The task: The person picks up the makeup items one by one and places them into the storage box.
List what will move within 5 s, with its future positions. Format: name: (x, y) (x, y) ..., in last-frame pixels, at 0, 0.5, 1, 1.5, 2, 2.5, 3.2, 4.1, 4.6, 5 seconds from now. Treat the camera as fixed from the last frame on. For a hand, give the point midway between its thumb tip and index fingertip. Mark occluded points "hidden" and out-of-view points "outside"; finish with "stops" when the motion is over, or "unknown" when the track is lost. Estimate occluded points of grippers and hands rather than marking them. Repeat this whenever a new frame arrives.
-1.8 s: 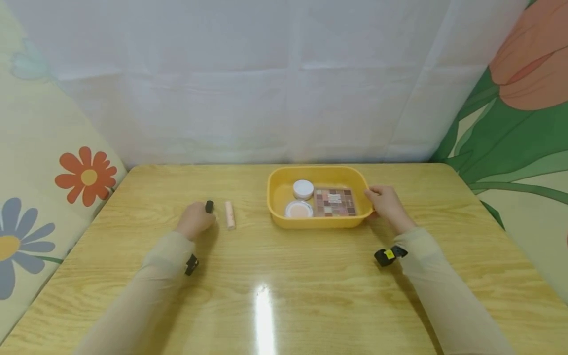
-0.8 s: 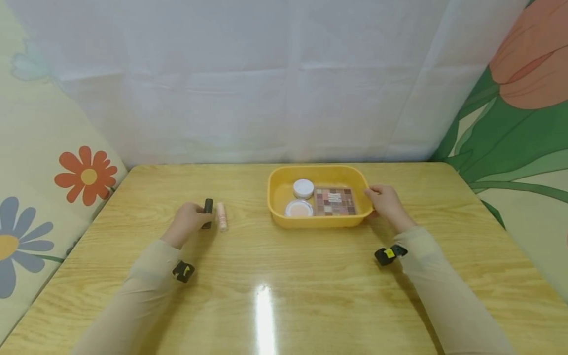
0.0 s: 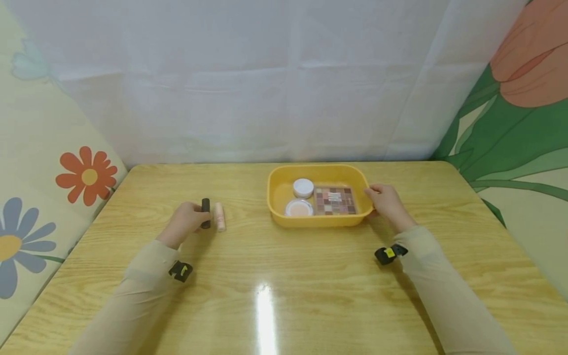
black lipstick tube: (206, 213) (211, 210) (221, 210) (227, 206) (234, 206) (244, 205) (259, 199) (289, 189) (311, 181) (320, 178)
left hand: (207, 217) (213, 212) (223, 211) (231, 209) (238, 208) (247, 206) (264, 201) (292, 193) (312, 185) (320, 179)

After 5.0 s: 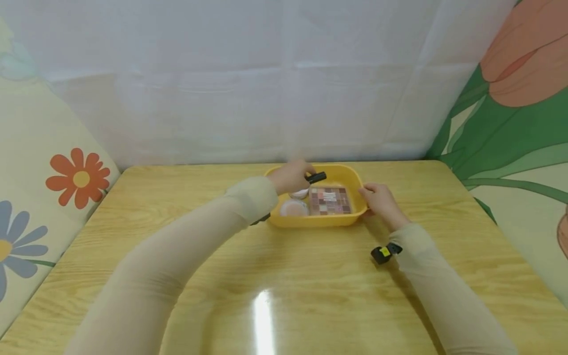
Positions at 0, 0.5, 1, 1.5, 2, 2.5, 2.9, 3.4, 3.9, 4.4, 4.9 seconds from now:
black lipstick tube: (314, 178) (319, 178) (321, 176) (326, 179) (327, 180) (330, 180) (322, 184) stops
left hand: (315, 180) (320, 178) (320, 177) (324, 189) (323, 187) (324, 190) (326, 196) (321, 197) (316, 192) (307, 182) (287, 182)

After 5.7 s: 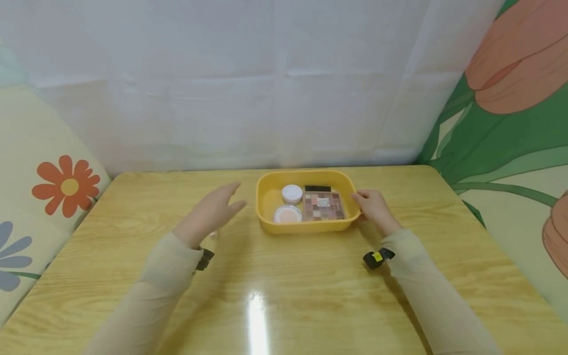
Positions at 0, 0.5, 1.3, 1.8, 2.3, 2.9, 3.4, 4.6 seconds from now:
pale pink makeup tube: (213, 235) (213, 235) (213, 226) (213, 220) (216, 219) (222, 216) (226, 212) (260, 191)
left hand: (244, 191) (234, 199) (221, 224) (218, 232) (215, 233) (222, 224) (228, 224) (263, 201)

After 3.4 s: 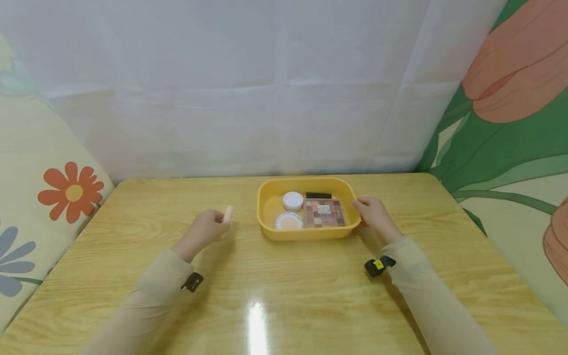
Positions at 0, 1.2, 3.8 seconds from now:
pale pink makeup tube: (227, 217) (261, 196) hidden
left hand: (229, 229) (264, 207) unknown

